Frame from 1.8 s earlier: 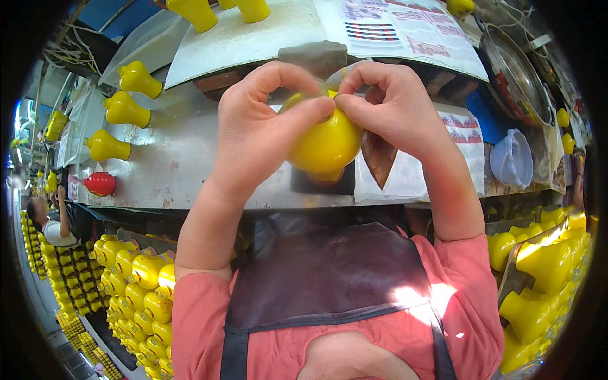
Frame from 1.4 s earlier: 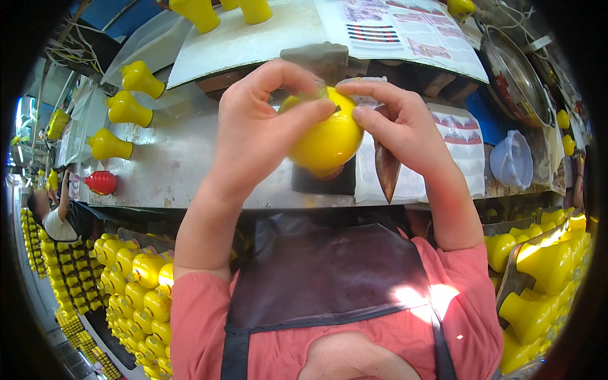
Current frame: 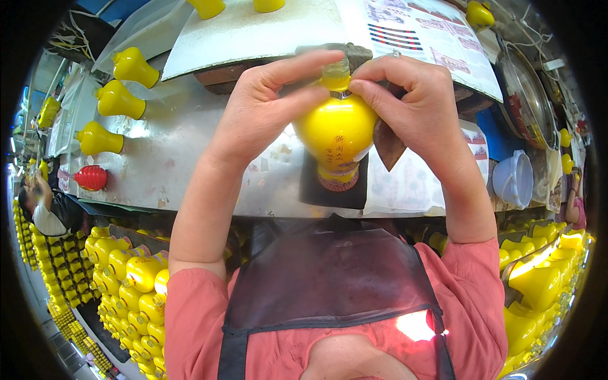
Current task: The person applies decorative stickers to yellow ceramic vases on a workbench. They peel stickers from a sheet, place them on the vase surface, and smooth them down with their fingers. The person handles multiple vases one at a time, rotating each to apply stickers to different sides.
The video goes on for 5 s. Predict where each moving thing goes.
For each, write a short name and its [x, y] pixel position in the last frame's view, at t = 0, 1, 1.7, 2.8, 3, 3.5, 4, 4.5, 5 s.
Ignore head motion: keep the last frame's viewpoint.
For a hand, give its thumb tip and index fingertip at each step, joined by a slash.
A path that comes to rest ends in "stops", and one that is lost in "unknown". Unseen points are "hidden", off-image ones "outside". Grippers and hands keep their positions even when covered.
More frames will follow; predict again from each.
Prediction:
left hand: [324, 95]/[337, 59] [335, 97]/[334, 52] [332, 99]/[335, 53] [332, 92]/[329, 53] stops

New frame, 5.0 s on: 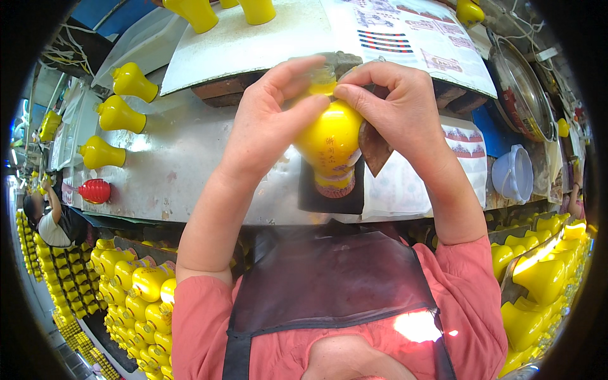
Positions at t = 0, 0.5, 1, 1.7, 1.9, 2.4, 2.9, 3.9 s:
yellow ceramic vase: [331, 134] [334, 134] [336, 136] [330, 141] [329, 146] [331, 142] [332, 151] [338, 162]
brown scraper: [374, 149] [391, 135] [384, 141] [384, 156] [375, 162] [386, 162] [375, 194] hidden
right hand: [342, 89]/[344, 86] [345, 91]/[341, 88] [342, 94]/[340, 93] [338, 105]/[340, 97] [333, 110]/[346, 93] [346, 98]/[344, 85] [358, 141]/[347, 126] [363, 164]/[352, 157]

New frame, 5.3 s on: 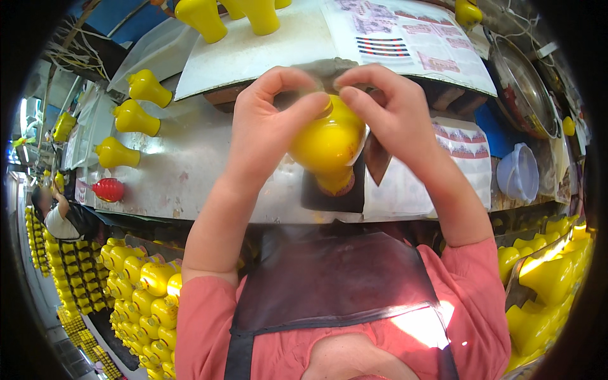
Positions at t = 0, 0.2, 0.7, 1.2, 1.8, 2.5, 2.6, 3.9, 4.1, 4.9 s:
yellow ceramic vase: [328, 142] [323, 148] [324, 152] [329, 146] [330, 147] [328, 140] [327, 141] [324, 158] [332, 163] [225, 311]
brown scraper: [377, 159] [375, 169] [370, 199] [382, 163] [385, 160] [387, 168] [384, 176] [382, 188] [391, 181] [377, 184]
left hand: [319, 101]/[316, 91] [322, 99]/[318, 91] [324, 105]/[320, 94] [315, 108]/[318, 80] [322, 115]/[324, 84] [315, 92]/[322, 85] [316, 90]/[321, 85] [324, 118]/[321, 108] [333, 123]/[326, 112] [225, 266]/[218, 270]
right hand: [341, 102]/[337, 89] [343, 141]/[323, 124] [346, 141]/[326, 131] [344, 104]/[339, 95] [337, 111]/[340, 101] [348, 111]/[344, 96] [352, 115]/[345, 97] [359, 133]/[350, 122] [358, 127]/[352, 110] [313, 128]/[301, 126]

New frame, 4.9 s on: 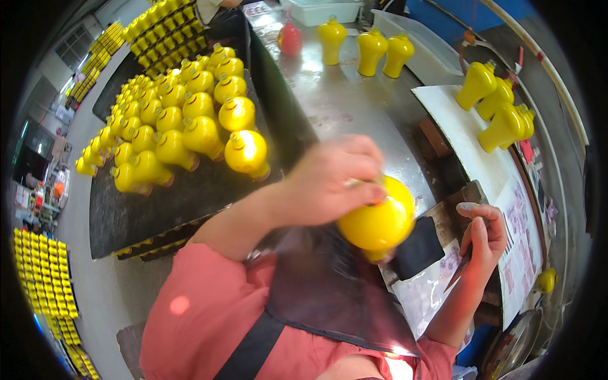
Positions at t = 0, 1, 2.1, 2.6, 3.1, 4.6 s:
yellow ceramic vase: [376, 217] [217, 178] [184, 157] stops
yellow ceramic vase: [398, 54] [398, 54] [398, 54] [394, 57] [433, 52] [443, 218]
brown scraper: [457, 273] hidden hidden hidden hidden [409, 301]
left hand: [376, 197]/[365, 191] [201, 167]/[195, 167] [397, 41]/[393, 26] [401, 38]/[398, 31] [445, 20]/[443, 12] [439, 229]/[450, 190]
right hand: [474, 218]/[472, 210] [358, 224]/[338, 212] [480, 179]/[480, 134] [452, 150]/[455, 124] [457, 248]/[475, 229] [434, 283]/[437, 281]

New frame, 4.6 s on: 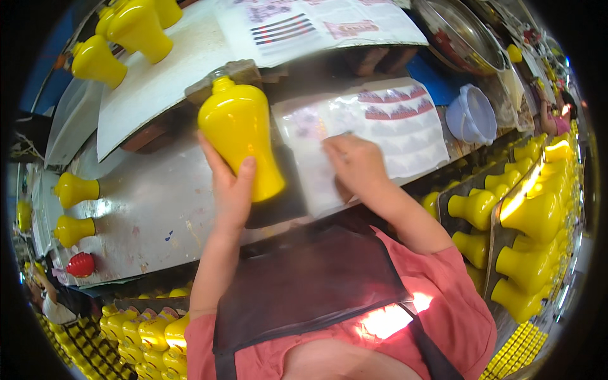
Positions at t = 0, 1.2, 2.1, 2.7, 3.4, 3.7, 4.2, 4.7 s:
yellow ceramic vase: [240, 133] [240, 134] [223, 142] stops
brown scraper: [344, 190] [397, 222] [353, 212] [341, 221] [352, 187] [343, 173] [312, 206] [318, 201]
curved pink patterned sticker: [397, 112] [400, 160] [256, 222] [240, 232] [259, 194] [261, 191] stops
left hand: [249, 155]/[203, 127] [261, 170]/[236, 150] [241, 197]/[229, 169] [242, 217]/[223, 186] [234, 191]/[214, 178] [229, 188]/[213, 172] [263, 182]/[236, 158] [261, 184]/[235, 160]
right hand: [327, 151]/[327, 144] [387, 185]/[388, 184] [297, 200]/[294, 195] [286, 215]/[264, 199] [307, 173]/[315, 172] [316, 141]/[309, 124] [275, 172]/[278, 121] [275, 168]/[280, 119]

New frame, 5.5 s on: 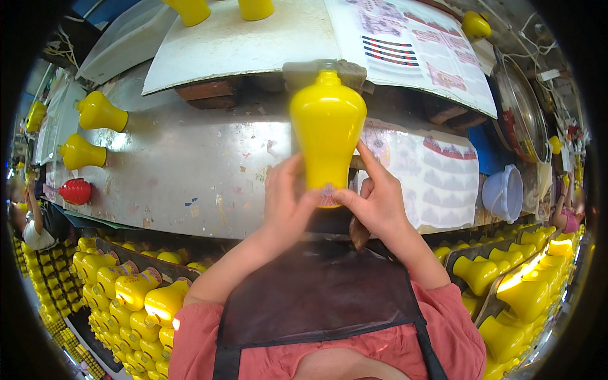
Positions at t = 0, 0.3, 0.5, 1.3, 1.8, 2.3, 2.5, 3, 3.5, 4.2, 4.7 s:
yellow ceramic vase: [328, 129] [328, 136] [327, 144] [328, 147] [328, 141] [329, 140] [329, 137] [328, 138] [327, 141] [326, 156] [324, 159]
brown scraper: [359, 231] [360, 227] [369, 226] [357, 228] [357, 224] [355, 226] [364, 214] [382, 164] [350, 181] [347, 183] [366, 239]
curved pink patterned sticker: [328, 197] [329, 190] [328, 186] [331, 182] [329, 183] [327, 186] [332, 186] [332, 185] [329, 182] [325, 186] [331, 183]
left hand: [316, 191]/[299, 157] [309, 182]/[296, 150] [301, 176]/[298, 147] [321, 179]/[301, 143] [316, 175]/[300, 143] [315, 181]/[300, 146] [318, 183]/[300, 144] [326, 187]/[300, 145] [312, 182]/[298, 147] [322, 215]/[310, 180] [322, 215]/[307, 182]
right hand: [336, 193]/[358, 135] [341, 187]/[359, 135] [350, 178]/[357, 137] [338, 182]/[356, 135] [340, 180]/[354, 138] [336, 183]/[354, 138] [361, 162]/[356, 141] [391, 158]/[396, 144] [359, 180]/[363, 168] [357, 182]/[361, 163] [363, 202]/[356, 182]

